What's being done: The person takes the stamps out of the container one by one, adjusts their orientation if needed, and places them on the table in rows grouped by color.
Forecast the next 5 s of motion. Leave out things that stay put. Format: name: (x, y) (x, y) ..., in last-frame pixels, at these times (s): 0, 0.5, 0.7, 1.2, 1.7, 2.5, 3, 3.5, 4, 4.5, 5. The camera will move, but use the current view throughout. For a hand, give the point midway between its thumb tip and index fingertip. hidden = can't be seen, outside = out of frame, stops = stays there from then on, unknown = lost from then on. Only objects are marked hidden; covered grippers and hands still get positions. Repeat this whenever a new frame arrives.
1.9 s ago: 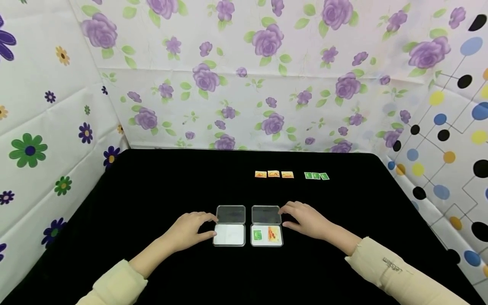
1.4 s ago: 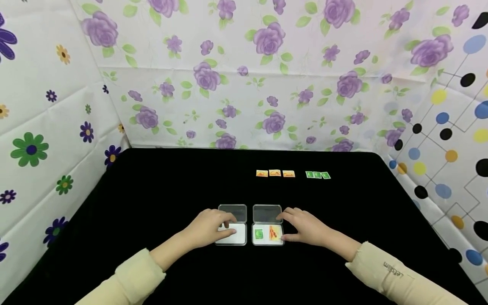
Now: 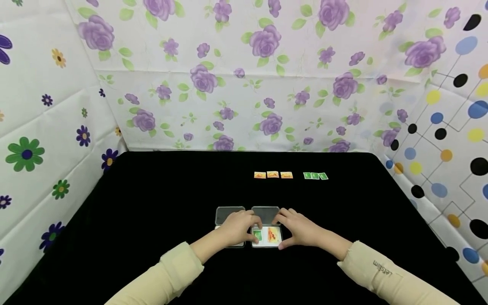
green stamp: (258, 236) (257, 235) (257, 234) (258, 235) (259, 233) (254, 213) (254, 203) (261, 195) (271, 190) (281, 183) (295, 183)
left hand: (256, 234) (255, 234) (255, 234) (255, 230) (254, 229) (255, 208) (254, 199) (259, 191) (268, 186) (280, 179) (292, 179)

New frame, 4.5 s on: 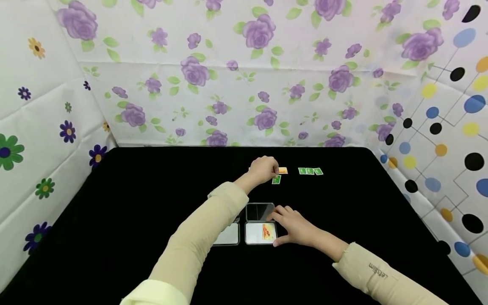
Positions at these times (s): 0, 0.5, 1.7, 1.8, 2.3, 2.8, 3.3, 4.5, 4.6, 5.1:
green stamp: (276, 180) (290, 179) (292, 170) stops
left hand: (275, 176) (286, 175) (289, 165) (288, 166) (292, 169) (290, 173) (286, 173) (270, 190) (268, 194) (262, 213)

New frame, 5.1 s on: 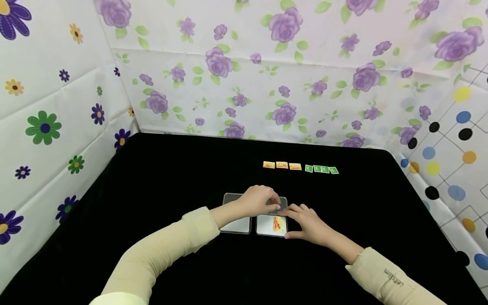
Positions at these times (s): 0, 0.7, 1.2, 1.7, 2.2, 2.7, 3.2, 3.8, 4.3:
orange and yellow stamp: (279, 224) (279, 224) (279, 224) (278, 224) (278, 223) (276, 222) (276, 221) (274, 210) (271, 203)
left hand: (276, 206) (273, 220) (274, 221) (273, 221) (272, 222) (272, 220) (271, 214) (268, 207) (264, 201)

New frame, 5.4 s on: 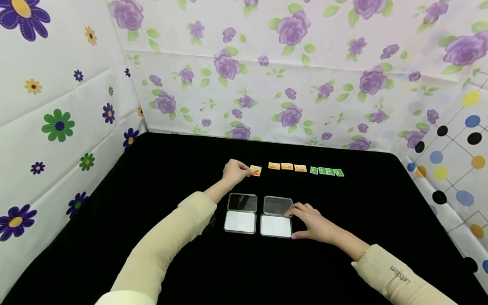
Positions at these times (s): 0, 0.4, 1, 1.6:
orange and yellow stamp: (255, 171) (256, 163) (262, 163) (262, 164)
left hand: (249, 173) (250, 163) (257, 162) (255, 162)

